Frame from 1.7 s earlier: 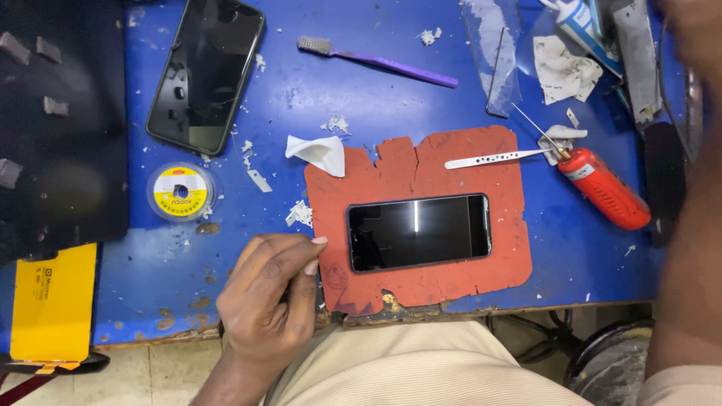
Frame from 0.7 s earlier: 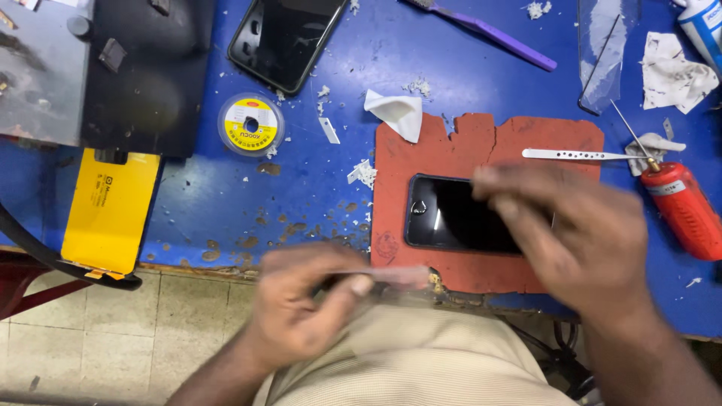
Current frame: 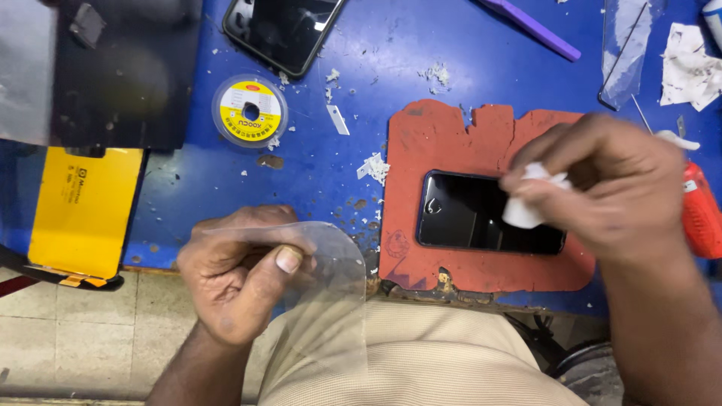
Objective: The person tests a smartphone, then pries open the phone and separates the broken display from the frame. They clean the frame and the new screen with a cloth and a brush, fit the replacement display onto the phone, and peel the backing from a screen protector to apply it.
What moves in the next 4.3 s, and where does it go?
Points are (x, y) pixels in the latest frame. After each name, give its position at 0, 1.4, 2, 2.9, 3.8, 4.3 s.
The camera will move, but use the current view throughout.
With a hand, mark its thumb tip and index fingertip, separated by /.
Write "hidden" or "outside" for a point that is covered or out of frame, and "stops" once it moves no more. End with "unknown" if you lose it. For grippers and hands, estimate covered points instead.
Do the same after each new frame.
white cleaning cloth: (530, 196) (453, 182) (434, 210) (544, 181) (441, 197) (447, 219)
clear screen protector: (314, 276) (317, 271) (317, 272) (325, 249) (345, 244) (347, 248)
left hand: (290, 249)/(301, 242) (288, 246)/(299, 237) (289, 246)/(298, 240) (296, 233)/(307, 227) (306, 230)/(315, 214) (306, 235)/(313, 218)
right hand: (516, 179)/(531, 171) (493, 192)/(463, 183) (455, 238)/(438, 219) (556, 177)/(552, 165) (462, 209)/(442, 193) (473, 226)/(450, 210)

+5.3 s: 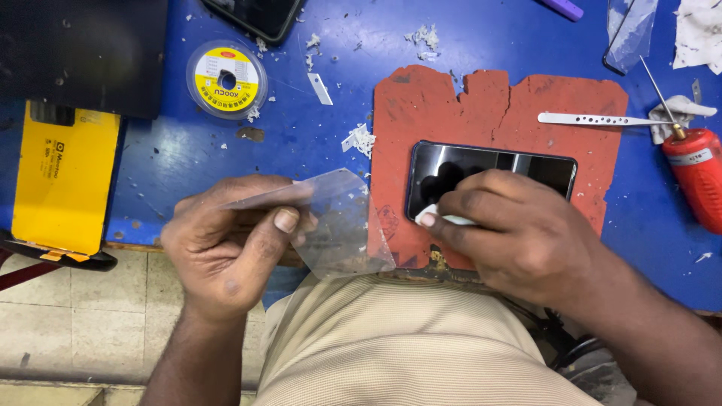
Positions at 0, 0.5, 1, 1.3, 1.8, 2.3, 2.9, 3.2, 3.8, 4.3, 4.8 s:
white cleaning cloth: (431, 215) (655, 118) stops
clear screen protector: (329, 217) (383, 197) (480, 218) (524, 226) (448, 255) (427, 264) (254, 220) (250, 222) (235, 217) (230, 217) (194, 228)
small razor blade: (319, 88) (319, 88) (319, 88) (319, 88) (319, 88) (319, 88) (319, 88) (319, 88) (346, 95) hidden hidden
left hand: (284, 206)/(292, 188) (351, 195)/(356, 166) (449, 214)/(463, 192) (479, 241)/(486, 213) (421, 239)/(422, 235) (399, 261)/(395, 251) (230, 224)/(203, 213) (221, 225)/(211, 204) (205, 225)/(202, 201) (210, 239)/(192, 197) (193, 270)/(150, 201)
right hand: (458, 242)/(433, 219) (689, 134)/(673, 107) (501, 207)/(501, 178) (543, 211)/(549, 196) (476, 238)/(475, 215) (442, 266)/(437, 238) (577, 106)/(583, 86) (376, 103)/(350, 87) (350, 90)/(344, 62) (365, 106)/(363, 84) (278, 215)/(216, 216)

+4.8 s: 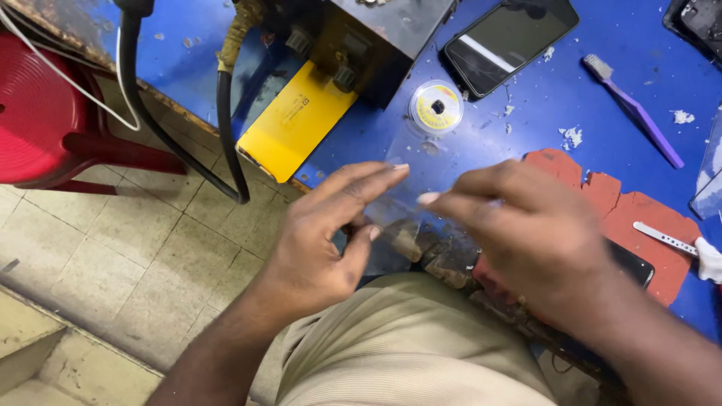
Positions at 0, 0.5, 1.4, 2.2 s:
clear screen protector: (404, 197) (398, 208) (424, 247) (548, 269)
small razor blade: hidden hidden (512, 141) (534, 143)
clear backing film: hidden hidden (485, 167) (436, 153)
left hand: (368, 229)/(403, 167) (358, 244)/(396, 184) (393, 257)/(432, 192) (534, 256)/(535, 247)
right hand: (467, 213)/(438, 194) (389, 246)/(376, 221) (528, 175)/(530, 141) (568, 254)/(580, 238)

